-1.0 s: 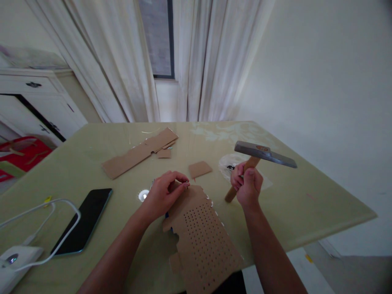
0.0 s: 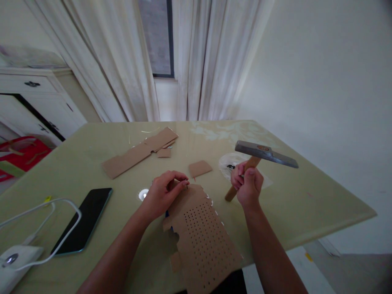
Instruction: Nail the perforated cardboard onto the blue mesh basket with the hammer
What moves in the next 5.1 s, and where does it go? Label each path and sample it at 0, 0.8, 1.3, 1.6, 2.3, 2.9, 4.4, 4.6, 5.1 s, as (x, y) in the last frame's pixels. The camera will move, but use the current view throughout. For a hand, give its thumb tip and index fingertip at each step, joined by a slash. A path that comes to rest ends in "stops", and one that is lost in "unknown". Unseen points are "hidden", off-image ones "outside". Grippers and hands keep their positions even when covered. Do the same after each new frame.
hammer with wooden handle: (256, 159) (256, 160) (256, 160) (256, 160) (204, 165) (200, 172) (198, 174) (200, 164) (198, 175)
left hand: (187, 182)/(186, 182) (186, 182)/(187, 182) (186, 182)/(187, 182) (186, 182)/(187, 182) (188, 183)/(189, 183) (187, 184)/(189, 184) (187, 186)/(189, 185) (188, 186)/(190, 185) (188, 186)/(191, 189)
right hand: (249, 167)/(240, 175) (250, 168)/(240, 176) (250, 168)/(240, 176) (249, 168)/(240, 175) (208, 171)/(222, 183) (205, 177)/(218, 189) (204, 176)/(213, 186) (204, 172)/(210, 181) (203, 178)/(212, 188)

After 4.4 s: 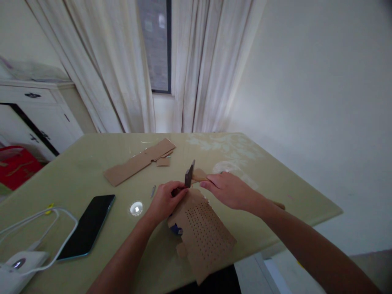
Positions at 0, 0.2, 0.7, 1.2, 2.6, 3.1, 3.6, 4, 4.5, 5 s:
hammer with wooden handle: (197, 178) (198, 170) (196, 179) (197, 180) (244, 175) (250, 168) (248, 169) (248, 168) (230, 155) (238, 160)
left hand: (187, 190)/(188, 190) (187, 189)/(189, 189) (187, 190)/(190, 193) (192, 198)/(189, 188) (162, 176)/(171, 189) unknown
right hand: (202, 179)/(209, 189) (202, 176)/(207, 185) (201, 181)/(208, 191) (202, 184)/(208, 193) (242, 177)/(234, 185) (249, 170)/(239, 180) (246, 172)/(237, 182) (245, 170)/(237, 180) (228, 159)/(222, 169) (232, 163)/(225, 171)

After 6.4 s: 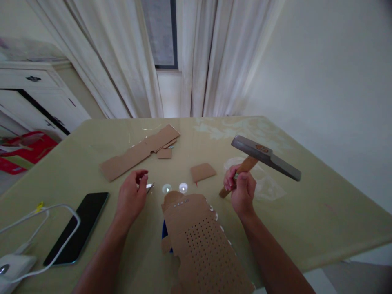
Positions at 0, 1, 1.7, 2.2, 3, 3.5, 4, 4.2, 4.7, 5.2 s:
hammer with wooden handle: (252, 160) (251, 157) (253, 155) (253, 154) (253, 154) (252, 154) (252, 154) (252, 154) (219, 172) (211, 182)
small metal nail: (145, 176) (190, 191) (189, 194) (190, 195) (191, 194) (191, 195) (192, 195) (192, 195) (193, 193) (195, 193)
left hand: (147, 175)/(147, 174) (189, 189)/(188, 190) (186, 193)/(188, 194) (187, 194)/(190, 193) (188, 195)/(191, 194) (188, 195)/(191, 194) (189, 196)/(193, 195) (190, 197)/(194, 197) stops
right hand: (242, 171)/(230, 180) (243, 168)/(231, 179) (244, 167)/(233, 180) (244, 167)/(232, 178) (245, 168)/(232, 179) (245, 168)/(232, 179) (245, 167)/(232, 178) (244, 167)/(231, 178) (228, 187)/(237, 202) (223, 199)/(235, 208)

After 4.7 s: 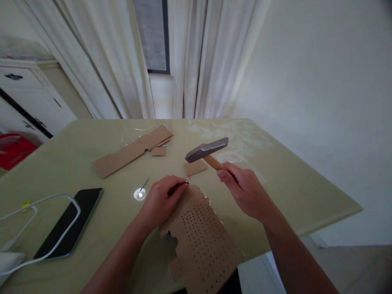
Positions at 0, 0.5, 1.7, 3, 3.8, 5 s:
hammer with wooden handle: (210, 159) (203, 169) (201, 173) (201, 174) (206, 173) (224, 185)
perforated cardboard sheet: (200, 234) (200, 234) (200, 234) (200, 234) (200, 234) (202, 244)
right hand: (217, 170)/(225, 184) (213, 181)/(224, 191) (213, 181)/(223, 192) (213, 183)/(222, 192) (218, 183)/(228, 195) (215, 223)/(230, 219)

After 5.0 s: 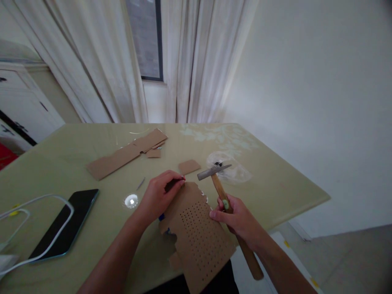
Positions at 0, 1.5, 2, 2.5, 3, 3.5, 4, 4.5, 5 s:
hammer with wooden handle: (216, 180) (196, 172) (195, 176) (195, 176) (197, 173) (199, 171) (207, 179) (216, 175) (221, 177)
left hand: (183, 181)/(184, 183) (181, 188)/(182, 190) (182, 188)/(181, 192) (182, 187)/(184, 191) (183, 187)/(185, 191) (183, 187)/(185, 190) (184, 187)/(185, 188) (184, 190)/(185, 187) (183, 190)/(186, 177)
right hand: (208, 212)/(221, 210) (210, 182)/(218, 193) (209, 184)/(218, 195) (209, 184)/(217, 194) (210, 181)/(218, 193) (211, 182)/(220, 194) (203, 201)/(215, 203) (204, 206)/(218, 204) (208, 209)/(224, 207)

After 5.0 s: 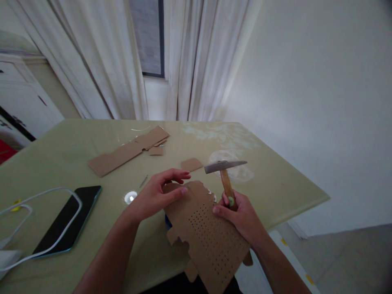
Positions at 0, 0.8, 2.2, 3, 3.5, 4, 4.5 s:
hammer with wooden handle: (225, 176) (237, 183) (205, 176) (205, 174) (205, 176) (202, 184) (204, 184)
perforated cardboard sheet: (208, 231) (218, 231) (204, 237) stops
left hand: (187, 189)/(190, 176) (165, 195)/(171, 189) (189, 187)/(190, 190) (190, 188)/(191, 190) (190, 189)/(191, 193) (195, 195)/(191, 190) (195, 194)/(193, 185)
right hand: (211, 207)/(227, 206) (224, 209)/(237, 214) (219, 188)/(225, 195) (217, 185)/(226, 195) (217, 188)/(226, 198) (216, 194)/(223, 202) (214, 196)/(221, 204)

